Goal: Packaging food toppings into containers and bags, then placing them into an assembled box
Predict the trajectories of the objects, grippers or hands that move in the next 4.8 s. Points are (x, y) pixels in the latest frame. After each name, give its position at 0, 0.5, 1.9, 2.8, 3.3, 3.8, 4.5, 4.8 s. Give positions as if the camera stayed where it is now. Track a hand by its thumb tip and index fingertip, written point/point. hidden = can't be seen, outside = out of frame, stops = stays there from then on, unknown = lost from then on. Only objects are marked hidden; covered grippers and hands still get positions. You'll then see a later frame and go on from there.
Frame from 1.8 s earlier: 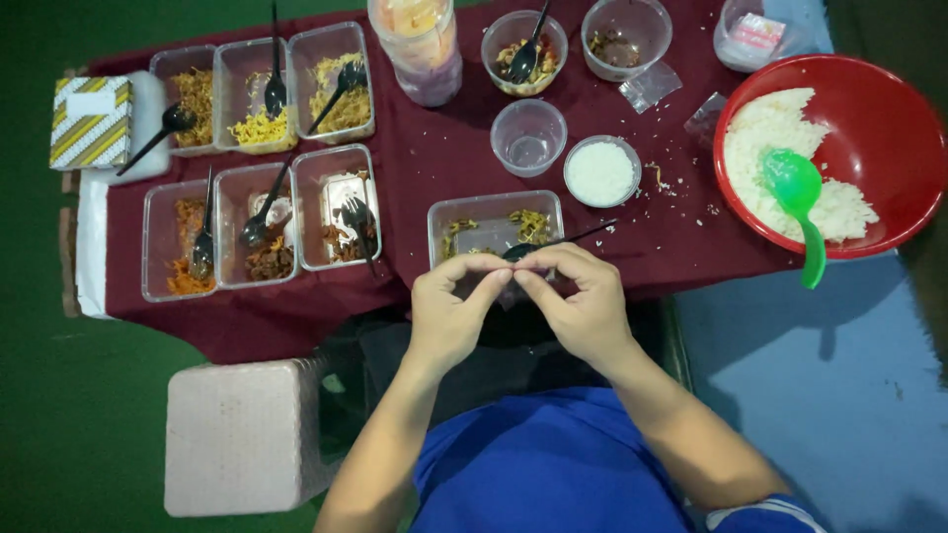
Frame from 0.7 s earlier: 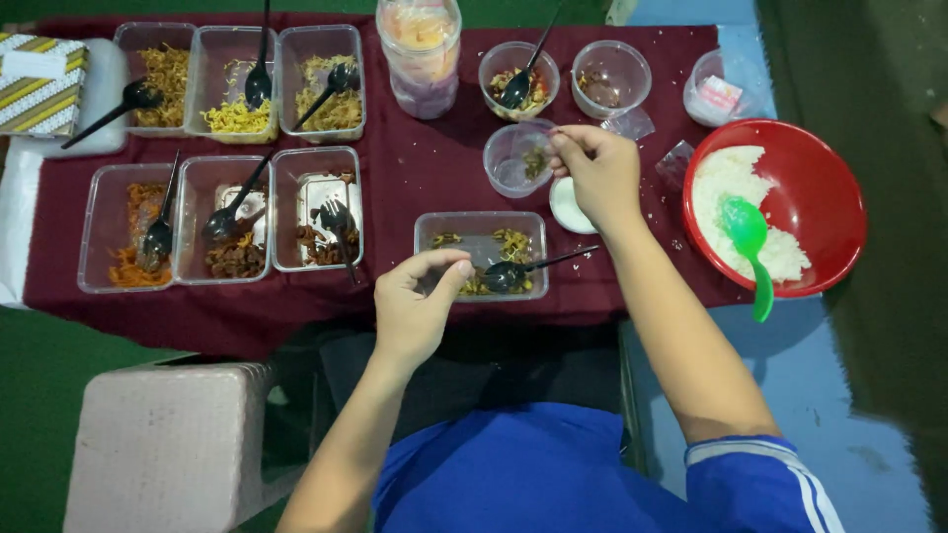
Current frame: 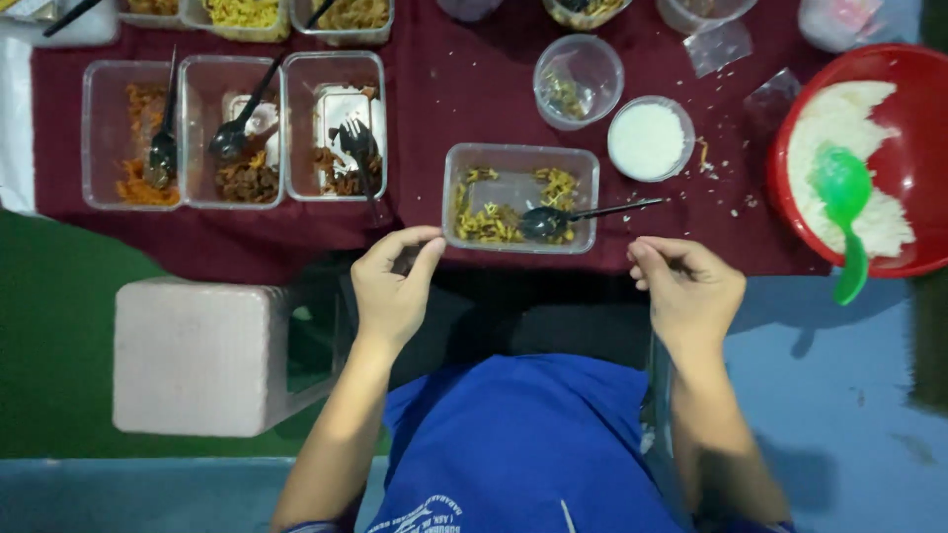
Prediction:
small clear zip bag: hidden hidden hidden outside outside (428, 28) (505, 311) (490, 292)
left hand: (439, 239)/(440, 231) (446, 245)/(441, 251) outside outside outside (404, 32)/outside (484, 295)/(487, 295) (469, 284)/(473, 279)
right hand: (643, 246)/(645, 237) (612, 244)/(615, 246) (647, 268)/(641, 260) (548, 112)/(559, 59) outside (467, 31)/outside (519, 316)/(520, 300) (585, 255)/(603, 251)

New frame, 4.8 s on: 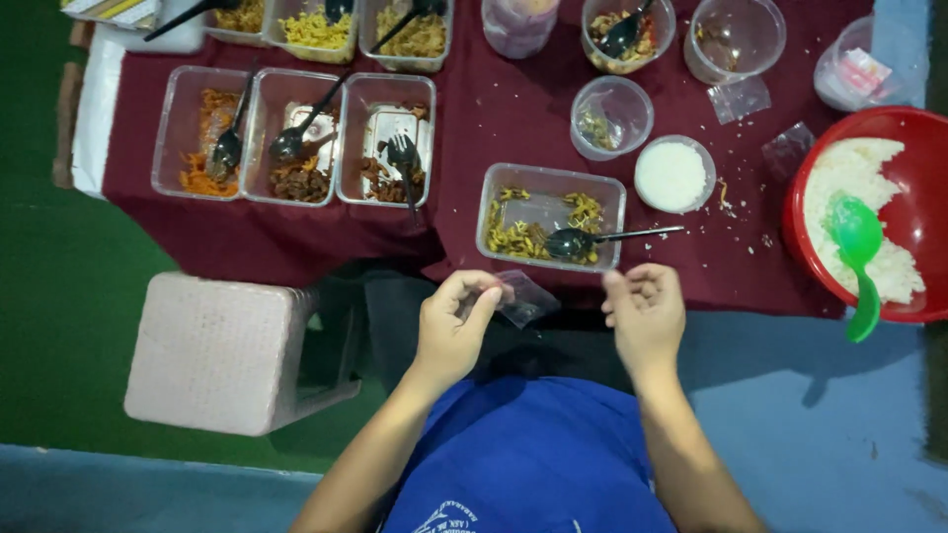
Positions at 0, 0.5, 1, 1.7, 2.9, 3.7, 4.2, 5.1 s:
small clear zip bag: (523, 298) (478, 284) (521, 205) hidden (473, 211) (473, 211) (473, 211) (514, 208)
clear rectangular container of green vegetables: (550, 218) (565, 215) (674, 217) (477, 237) (139, 145) (115, 146) stops
black plastic spoon: (592, 240) (607, 230) (719, 245) (516, 205) (167, 106) (153, 106) stops
clear rectangular container of brown fried noodles: (240, 19) (240, 19) (240, 19) (240, 19) (240, 19) (240, 19) outside (314, 97)
black plastic spork: (190, 13) (190, 13) (190, 13) (190, 13) (190, 13) (190, 13) outside (296, 101)
left hand: (501, 291)/(506, 286) (461, 266)/(467, 248) (507, 202)/(498, 172) (403, 260)/(405, 251) (67, 175)/(65, 172) (236, 32)/(207, 28) (197, 14)/(207, 22) (293, 145)/(310, 133)
right hand: (610, 275)/(628, 274) (631, 245)/(622, 241) (746, 260)/(728, 263) (543, 213)/(539, 194) (331, 199)/(332, 155) (428, 147)/(433, 104) (439, 148)/(440, 102) (517, 209)/(540, 176)

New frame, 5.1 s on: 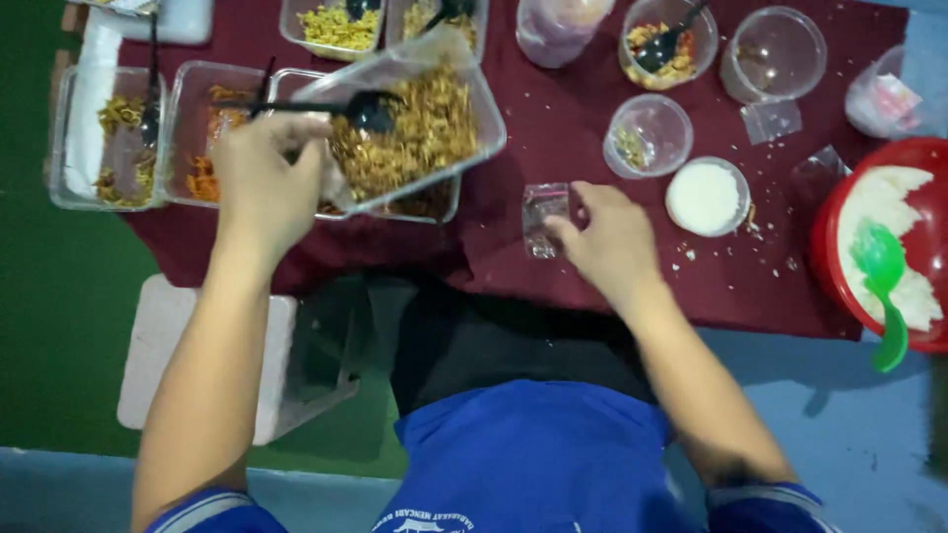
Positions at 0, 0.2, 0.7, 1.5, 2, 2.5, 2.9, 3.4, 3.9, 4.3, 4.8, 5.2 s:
small clear zip bag: (545, 219) (544, 220) (648, 290) (607, 321) (591, 332) (583, 343) (583, 354) (576, 340) (564, 334) (561, 333) (567, 329) (578, 315)
clear rectangular container of brown fried noodles: (397, 124) (441, 160) (542, 225) (569, 233) stops
black plastic spork: (338, 108) (382, 146) (502, 193) (535, 202) stops
left hand: (323, 151)/(342, 138) (365, 189)/(381, 178) (473, 218)/(490, 212) (593, 322)/(599, 318) (592, 362)/(585, 360) (570, 340)/(571, 346) (559, 354)/(571, 353) (564, 351)/(570, 351) (549, 337)/(559, 337) (553, 335)/(557, 334) (568, 339)/(574, 334) (567, 333)/(580, 323)
right hand: (549, 221)/(573, 186) (549, 206)/(565, 168) (673, 288)/(681, 277) (621, 305)/(636, 296) (591, 341)/(595, 329) (596, 337)/(593, 337) (602, 357)/(589, 355) (582, 363)/(583, 356) (625, 341)/(611, 332) (594, 347)/(604, 321) (583, 346)/(585, 323) (586, 315)/(590, 309)

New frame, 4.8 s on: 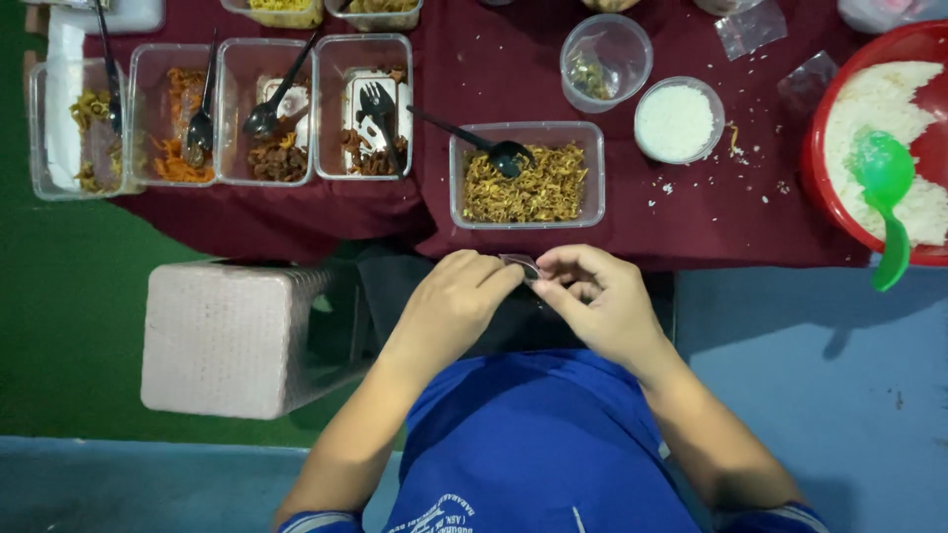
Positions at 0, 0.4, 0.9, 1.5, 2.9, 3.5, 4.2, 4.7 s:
small clear zip bag: (523, 272) (528, 255) (485, 256) (465, 207) (494, 202) (501, 177) (513, 188) (521, 187)
black plastic spork: (486, 145) (486, 145) (451, 130) (614, 149) (593, 166) (630, 141) (585, 146) (564, 135)
left hand: (515, 278)/(522, 273) (512, 272)/(526, 262) (474, 271)/(475, 265) (455, 222)/(448, 213) (476, 218)/(474, 205) (491, 186)/(482, 185) (509, 190)/(506, 177) (517, 188)/(519, 176)
right hand: (541, 288)/(539, 264) (536, 254)/(538, 247) (436, 142)/(440, 105) (617, 124)/(646, 143) (627, 154)/(626, 158) (684, 131)/(673, 133) (617, 120)/(618, 118) (581, 110)/(576, 107)

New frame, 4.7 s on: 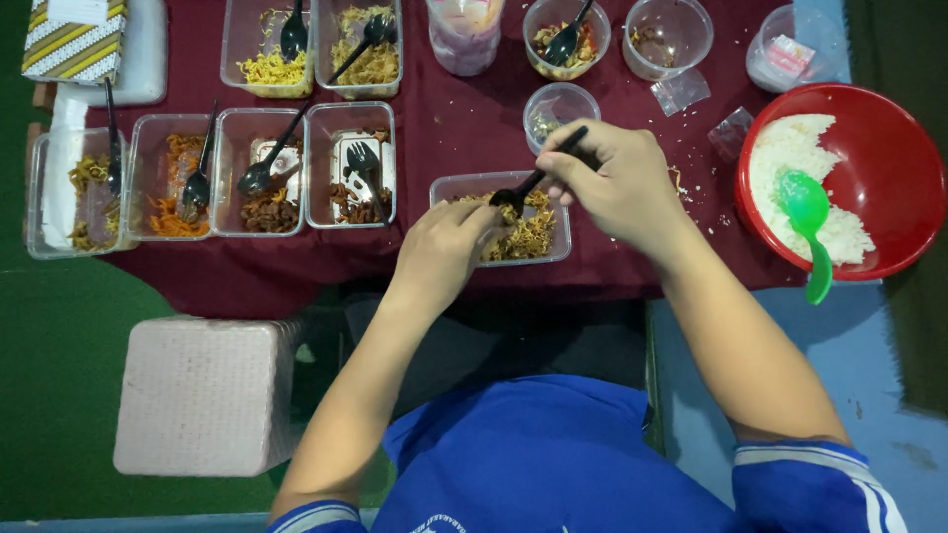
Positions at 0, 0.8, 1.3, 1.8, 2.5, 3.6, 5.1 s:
small clear zip bag: (498, 225) (487, 228) (489, 226) (506, 225) (517, 222) (507, 218) (453, 220)
black plastic spork: (532, 179) (547, 179) (543, 188) (540, 190) (547, 194) (555, 199) (569, 216)
left hand: (494, 226)/(496, 216) (516, 250)/(500, 177) (513, 253)/(495, 206) (516, 252)/(502, 200) (546, 246)/(517, 186) (530, 220)/(532, 202) (477, 230)/(459, 185)
right hand: (544, 158)/(539, 155) (571, 150)/(567, 153) (569, 157)/(569, 159) (552, 171)/(552, 165) (549, 188)/(548, 184) (564, 190)/(559, 179) (596, 209)/(590, 207)

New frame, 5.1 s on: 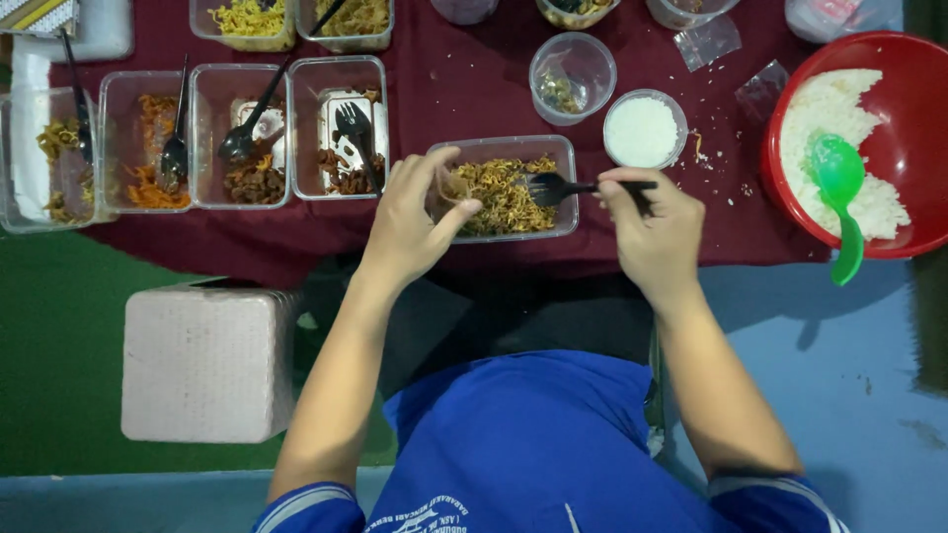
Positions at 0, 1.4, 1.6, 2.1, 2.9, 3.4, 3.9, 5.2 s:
small clear zip bag: (450, 192) (441, 189) (444, 192) (434, 186) (469, 202) (489, 211) (475, 208) (487, 209)
black plastic spork: (578, 188) (564, 186) (530, 192) (543, 188) (541, 171) (513, 191) (523, 184) (526, 187)
left hand: (476, 204)/(457, 153) (470, 203)/(433, 151) (474, 206)/(437, 152) (464, 201)/(427, 148) (502, 218)/(483, 159) (518, 220)/(502, 166) (496, 198)/(497, 169) (514, 216)/(490, 164)
right hand: (608, 180)/(601, 178) (593, 179)/(589, 173) (552, 190)/(547, 181) (579, 179)/(570, 173) (564, 160)/(556, 157) (524, 186)/(507, 177) (544, 176)/(527, 166) (546, 183)/(537, 176)

